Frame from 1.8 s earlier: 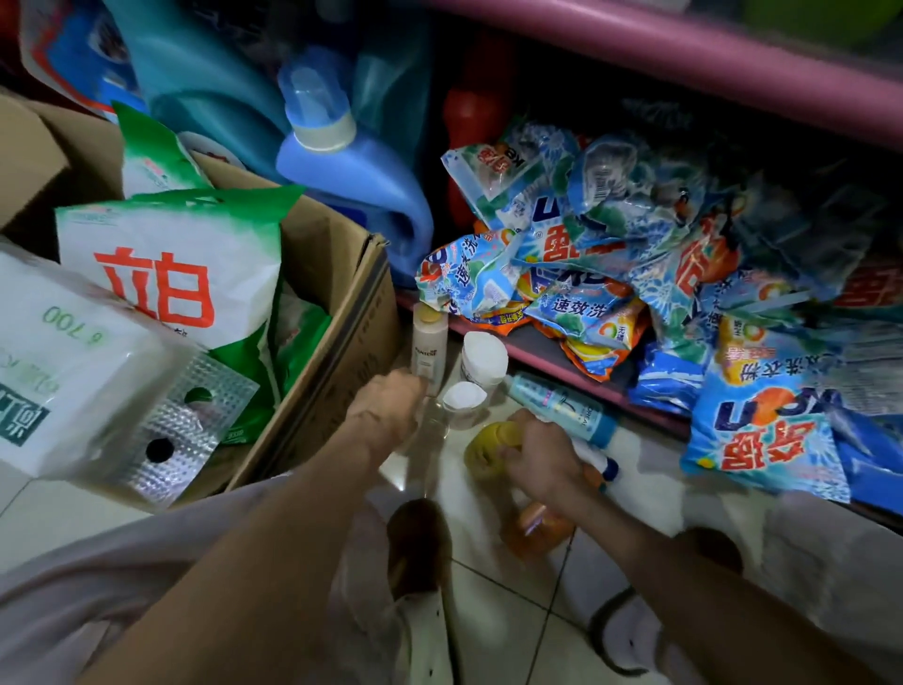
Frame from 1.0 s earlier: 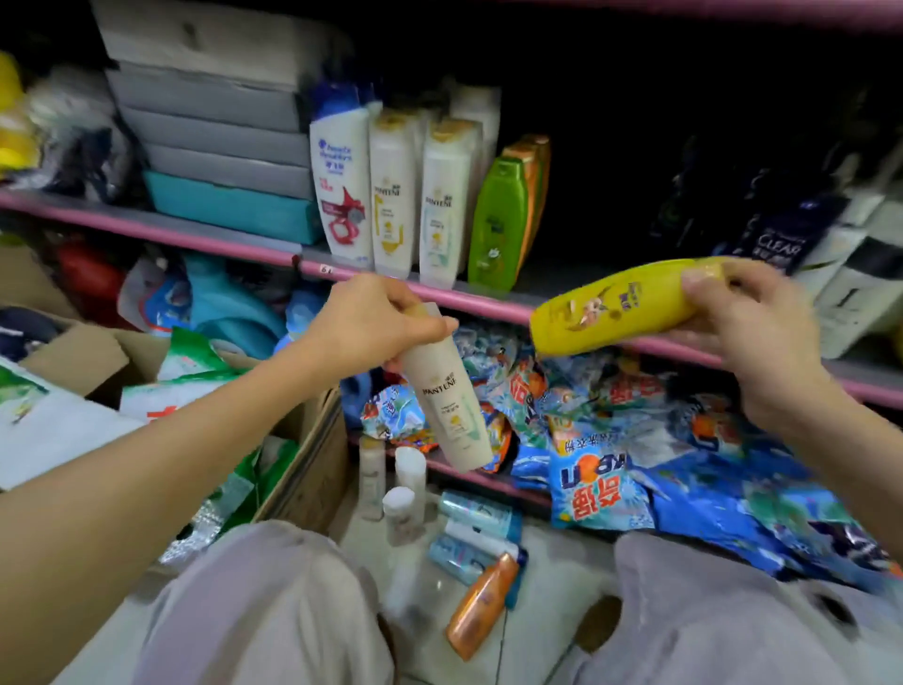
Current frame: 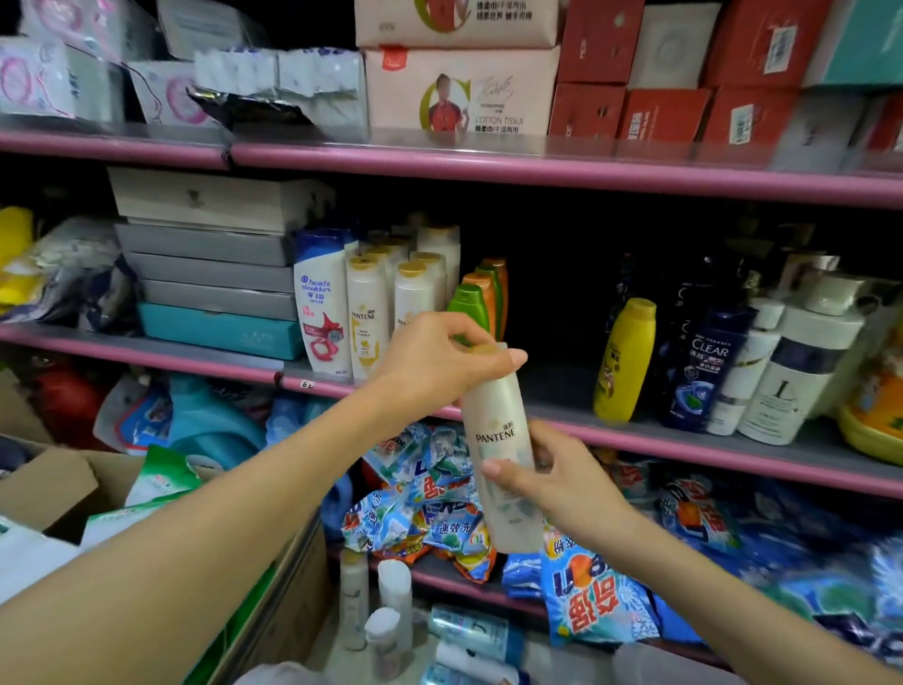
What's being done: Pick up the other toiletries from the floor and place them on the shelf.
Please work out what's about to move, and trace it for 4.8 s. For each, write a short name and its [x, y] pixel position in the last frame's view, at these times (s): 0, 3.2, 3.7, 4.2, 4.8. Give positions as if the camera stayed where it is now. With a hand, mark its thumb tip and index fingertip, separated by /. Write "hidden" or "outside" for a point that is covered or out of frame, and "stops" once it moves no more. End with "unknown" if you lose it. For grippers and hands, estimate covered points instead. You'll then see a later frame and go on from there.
yellow shampoo bottle: [625, 362] [625, 362] [625, 362] [625, 362] [606, 356]

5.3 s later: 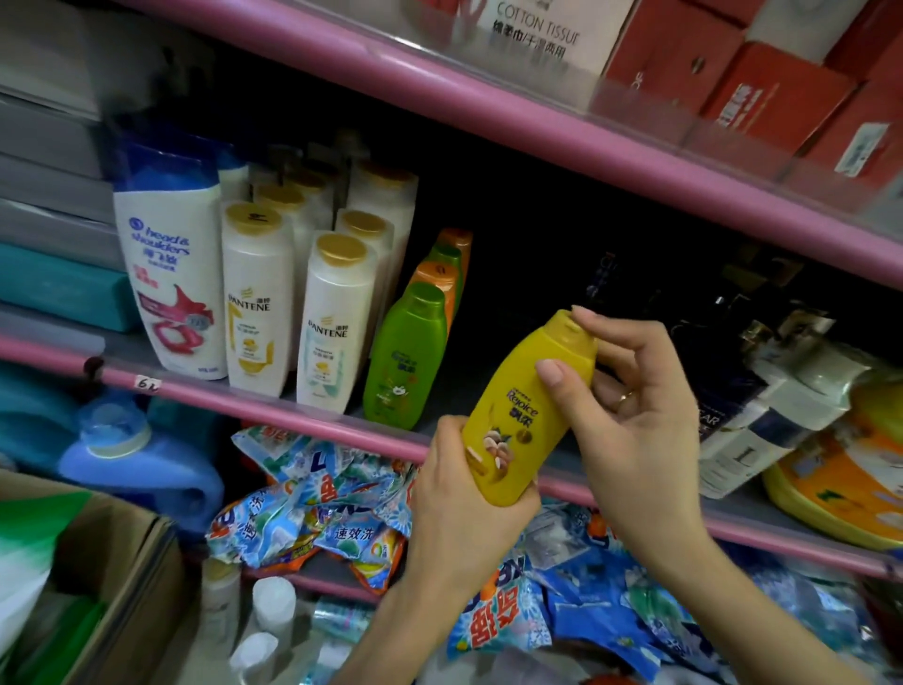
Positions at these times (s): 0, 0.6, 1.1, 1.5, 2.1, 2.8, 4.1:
yellow shampoo bottle: [526, 408] [533, 411] [522, 338] [501, 304] hidden hidden hidden
left hand: [540, 484]/[490, 443] [532, 457]/[489, 414] [451, 413]/[382, 352] [447, 434]/[381, 378] [446, 422]/[385, 374] [449, 430]/[381, 390] [362, 526]/[355, 525]
right hand: [545, 373]/[570, 324] [478, 434]/[515, 388] [492, 345]/[527, 325] [473, 337]/[484, 324] [451, 320]/[450, 305] [438, 322]/[439, 303] [453, 475]/[445, 449]

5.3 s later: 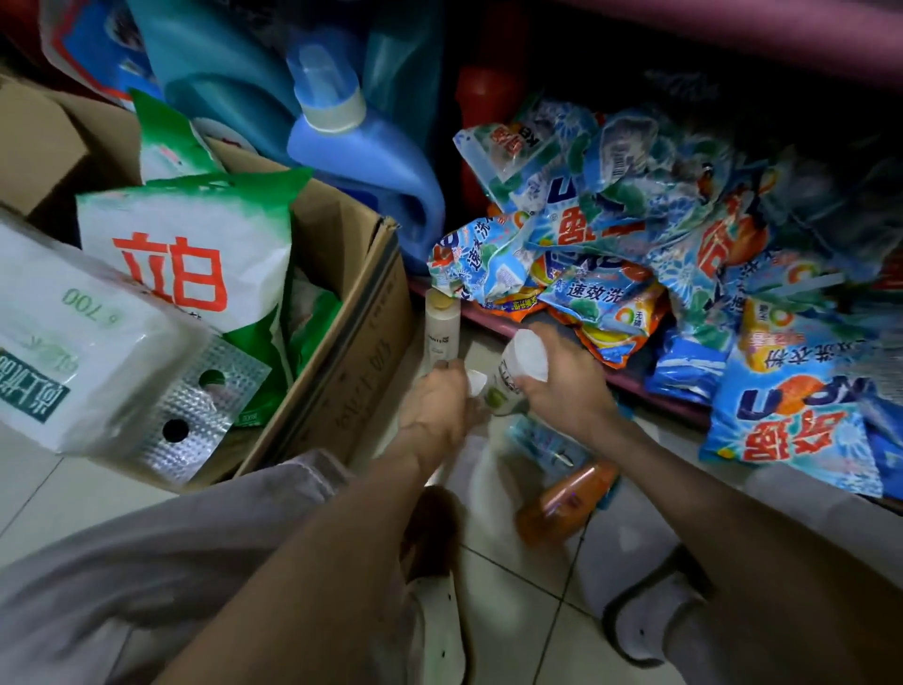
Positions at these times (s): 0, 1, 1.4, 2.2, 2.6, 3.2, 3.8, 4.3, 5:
small white Clear bottle with pink label: [470, 393] hidden hidden hidden outside hidden hidden hidden outside

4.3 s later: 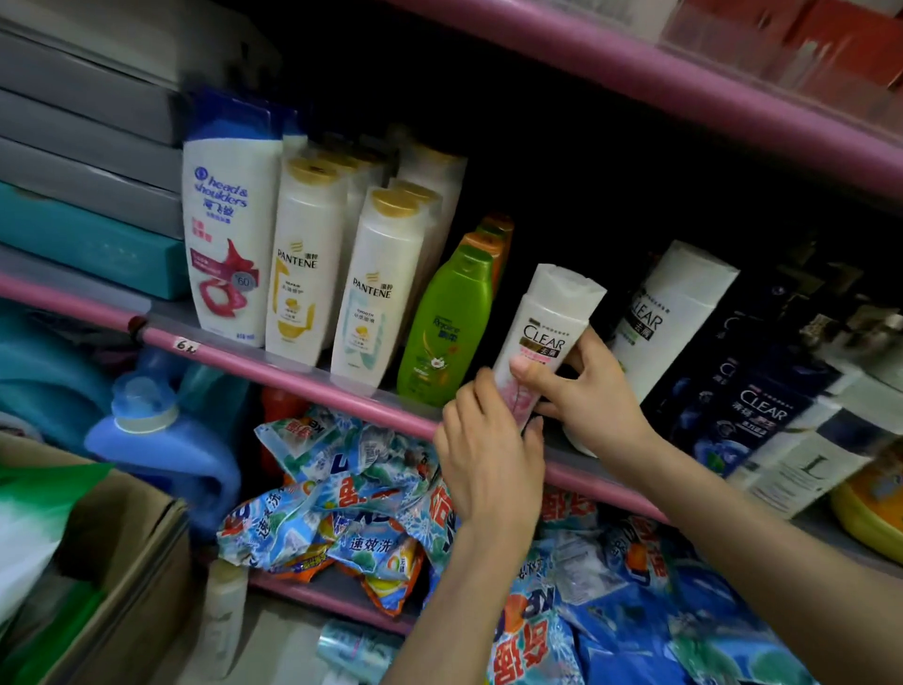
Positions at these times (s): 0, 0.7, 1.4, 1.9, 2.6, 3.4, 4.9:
tall white Clear bottle with green label: [655, 336] [640, 354] [644, 350] [595, 315] [566, 291] [567, 286] hidden
left hand: [536, 411]/[483, 364] [531, 416]/[480, 383] [529, 423]/[481, 387] [540, 430]/[482, 389] [535, 424]/[485, 396] [539, 416]/[485, 389] outside
right hand: [512, 364]/[531, 330] [664, 275]/[682, 229] [594, 364]/[640, 358] [529, 386]/[550, 363] [515, 392]/[521, 365] [515, 396]/[518, 365] outside

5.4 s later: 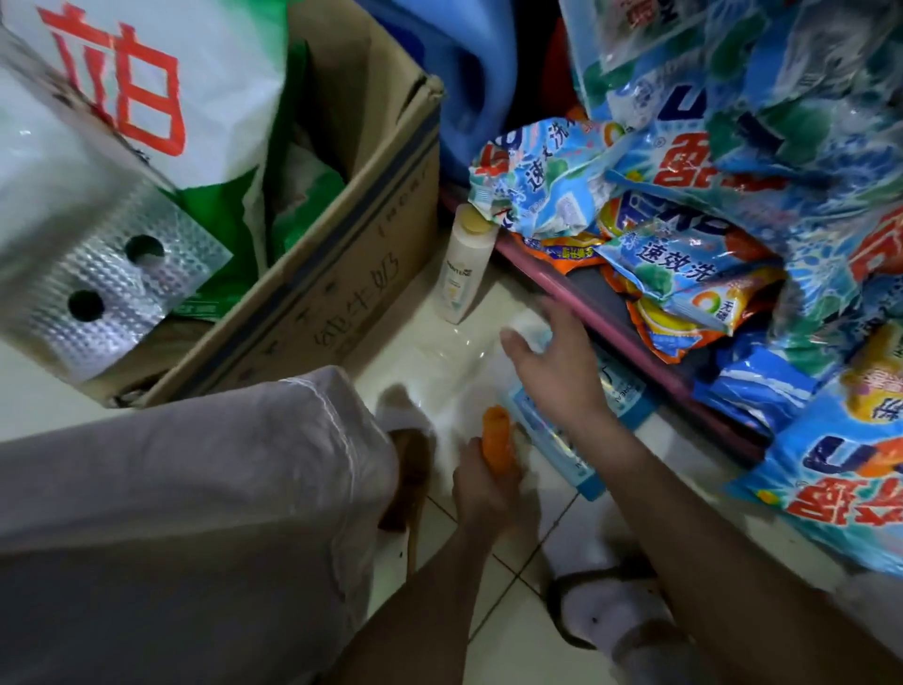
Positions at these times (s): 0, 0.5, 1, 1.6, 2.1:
orange shampoo bottle: [497, 446] [477, 431] [450, 412] hidden hidden
white Pantene bottle with gold cap: [463, 263] [493, 286] [533, 315] hidden hidden

